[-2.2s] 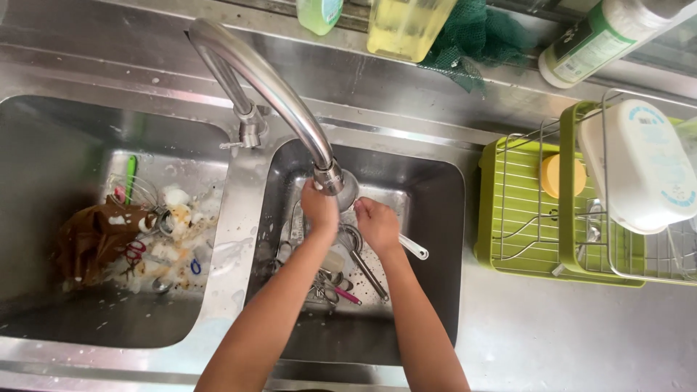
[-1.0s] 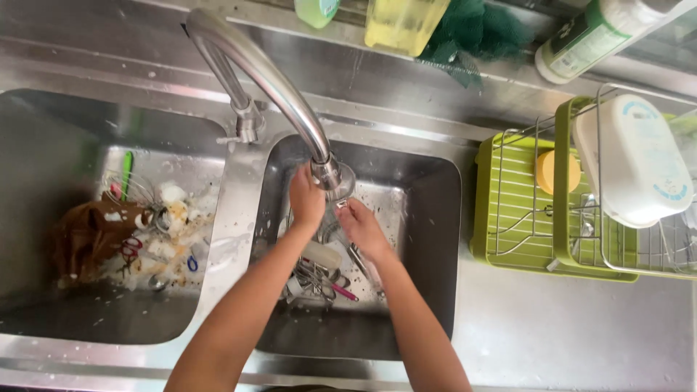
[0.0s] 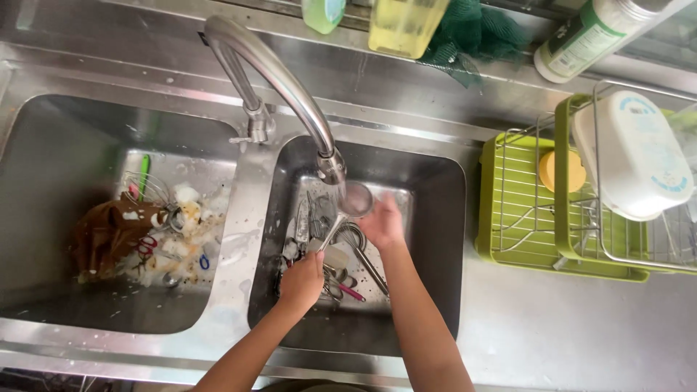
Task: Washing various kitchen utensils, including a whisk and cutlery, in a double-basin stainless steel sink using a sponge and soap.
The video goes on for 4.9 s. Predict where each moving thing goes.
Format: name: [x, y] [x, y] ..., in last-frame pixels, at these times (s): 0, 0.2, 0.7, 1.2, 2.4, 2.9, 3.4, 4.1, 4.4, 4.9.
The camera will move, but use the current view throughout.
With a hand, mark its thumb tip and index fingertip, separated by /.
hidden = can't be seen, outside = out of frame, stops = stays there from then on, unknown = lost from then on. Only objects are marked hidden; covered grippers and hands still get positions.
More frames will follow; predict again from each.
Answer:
small metal mesh strainer: [346, 213] [316, 213] [329, 205] [337, 173] [335, 193] [338, 206] [333, 193] [358, 174] [399, 219] [554, 264]
left hand: [322, 253]/[317, 264] [310, 228]/[308, 224] [330, 164]/[323, 163] [343, 172]/[346, 174] [334, 157]/[332, 172] [334, 171]/[335, 180] [309, 166]/[318, 169] [339, 243]/[341, 250] [372, 278]/[369, 279] [321, 259]/[327, 240]
right hand: [391, 189]/[357, 187] [329, 187]/[323, 185] [343, 167]/[337, 175] [346, 180]/[336, 178] [343, 162]/[341, 168] [350, 168]/[340, 180] [352, 198]/[349, 207] [440, 210]/[397, 200] [417, 233]/[386, 237] [560, 315]/[562, 311]

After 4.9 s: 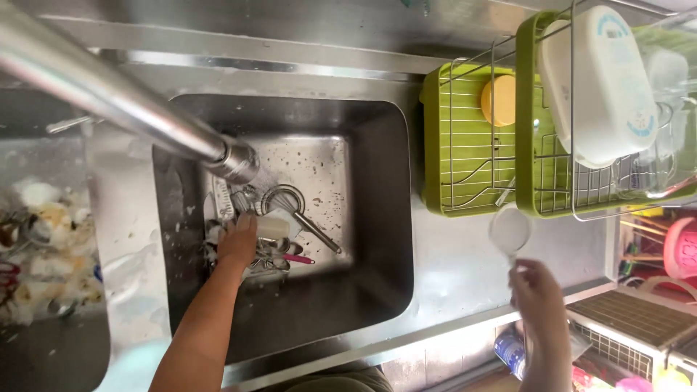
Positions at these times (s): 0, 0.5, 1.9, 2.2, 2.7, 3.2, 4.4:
small metal mesh strainer: [511, 248] [514, 163] [494, 187] stops
translucent plastic squeeze bottle: [270, 228] [277, 231] [225, 220] [227, 230] [245, 229] [258, 212] [227, 228]
steel faucet spray head: [236, 162] [236, 162] [208, 178] [213, 187] [216, 196] [220, 196] [210, 190]
left hand: [250, 238]/[254, 215] [265, 250]/[258, 229] [199, 153]/[187, 149] [203, 158]/[191, 157] [201, 166]/[189, 164] [209, 174]/[202, 170] [203, 166]/[188, 163]
right hand: [503, 273]/[504, 266] [505, 192]/[518, 177] [243, 213]/[242, 175] [234, 214]/[250, 177] [264, 174]/[250, 176] [273, 172]/[247, 170] [235, 219]/[245, 189]

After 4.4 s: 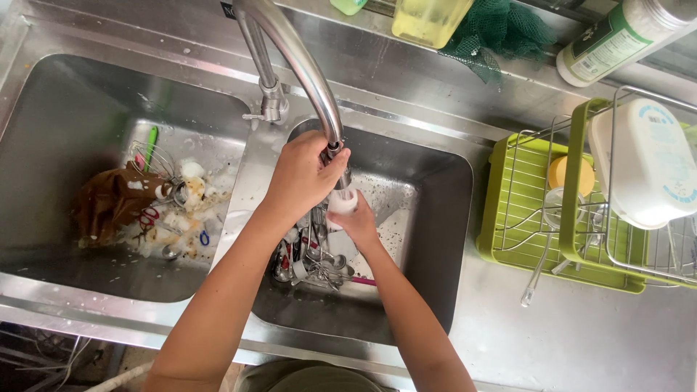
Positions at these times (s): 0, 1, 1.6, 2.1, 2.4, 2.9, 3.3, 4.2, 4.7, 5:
translucent plastic squeeze bottle: [342, 204] [343, 219] [349, 203] [329, 186] [329, 195] [337, 199] [326, 215] [339, 199] [337, 199] [339, 210]
left hand: [347, 154]/[337, 152] [347, 155]/[337, 153] [348, 164]/[343, 160] [340, 196]/[327, 170] [343, 201]/[335, 180] [345, 200]/[332, 180] [341, 215]/[331, 202] [353, 205]/[339, 193] [347, 205]/[334, 194] [347, 210]/[335, 198]
right hand: [328, 215]/[340, 195] [334, 217]/[345, 200] [349, 181]/[329, 178] [321, 211]/[337, 173] [360, 216]/[370, 198] [424, 273]/[437, 279] [423, 271]/[437, 278] [426, 268]/[440, 272] stops

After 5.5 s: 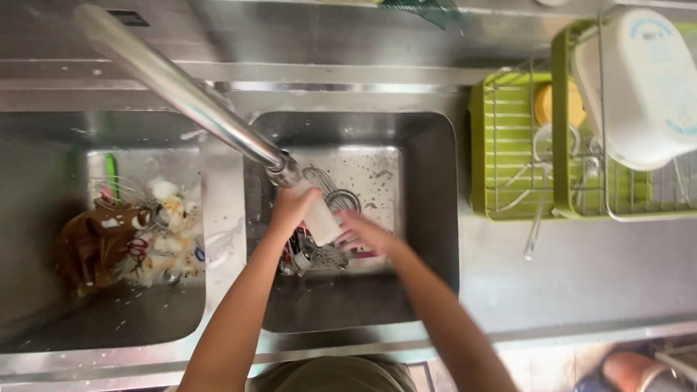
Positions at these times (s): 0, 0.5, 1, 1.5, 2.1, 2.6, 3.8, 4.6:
translucent plastic squeeze bottle: [317, 216] [306, 200] [291, 190] [278, 177] [296, 190] [324, 192] [528, 182] [520, 177]
steel faucet spray head: [284, 171] [284, 171] [284, 171] [284, 171] [245, 160] [263, 161] [269, 145] [269, 145]
white round bottle cap: [288, 225] [288, 225] [288, 225] [288, 225] [288, 225] [288, 225] [288, 225] [310, 184]
left hand: [317, 192]/[311, 188] [302, 164]/[302, 169] [302, 188]/[257, 156] [295, 186]/[244, 147] [262, 162]/[239, 130] [273, 156]/[262, 151] [312, 254]/[315, 244] [317, 194]/[310, 184]
right hand: [344, 213]/[336, 217] [317, 190]/[293, 202] [331, 191]/[316, 199] [316, 178]/[290, 188] [297, 175]/[293, 176] [313, 207]/[322, 172] [517, 206]/[556, 194] [364, 273]/[364, 257]

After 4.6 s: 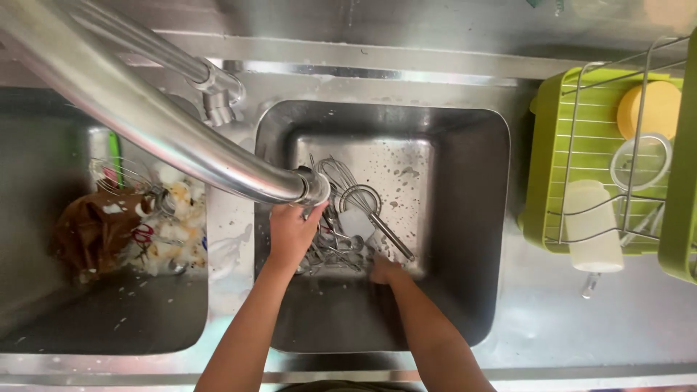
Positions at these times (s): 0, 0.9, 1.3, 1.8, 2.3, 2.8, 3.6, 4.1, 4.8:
white round bottle cap: [320, 189] [306, 164] [301, 173] [298, 164] [295, 162] [248, 186] [248, 219] [292, 196] [253, 159]
pink-handled whisk: [365, 262] [369, 243] [358, 239] [340, 217] [334, 212] [302, 200] [255, 203] [286, 179] [292, 163]
left hand: [327, 205]/[320, 193] [281, 145]/[300, 144] [279, 159]/[296, 158] [303, 178]/[289, 165] [296, 169]/[284, 158] [249, 194]/[239, 207] [247, 243]/[229, 221] [289, 202]/[285, 198] [250, 167]/[240, 151]
right hand: [371, 274]/[374, 256] [359, 254]/[365, 249] [343, 249]/[350, 246] [327, 224]/[337, 216] [320, 220]/[329, 216] [287, 211]/[301, 170] [257, 167]/[253, 155] [300, 142]/[294, 135] [295, 168]/[294, 166]

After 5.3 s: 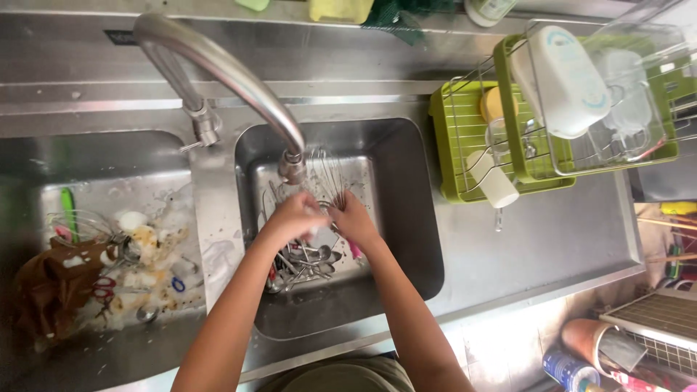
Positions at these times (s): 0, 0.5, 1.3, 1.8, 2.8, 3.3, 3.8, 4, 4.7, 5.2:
white round bottle cap: [311, 225] [402, 206] [535, 177] stops
pink-handled whisk: [340, 200] [488, 270] [586, 201] [557, 185] stops
bunch of metal spoons: [310, 262] [310, 262] [310, 262] [310, 262] [330, 278] [320, 254] [309, 251] [311, 234] [303, 232] [304, 228]
left hand: [327, 220]/[315, 210] [423, 282]/[411, 274] [529, 278]/[524, 270] [312, 264]/[314, 258] [329, 290]/[327, 287] [331, 248]/[333, 254] [318, 233]/[325, 238] [308, 234]/[316, 237] [306, 211]/[313, 219] [309, 217]/[314, 222]
right hand: [332, 211]/[336, 204] [479, 279]/[480, 277] [580, 221]/[593, 216] [376, 270]/[377, 271] [349, 283]/[346, 280] [339, 230]/[326, 245] [322, 206]/[316, 213] [341, 179]/[337, 187] [301, 216]/[295, 226] [302, 207]/[310, 217]

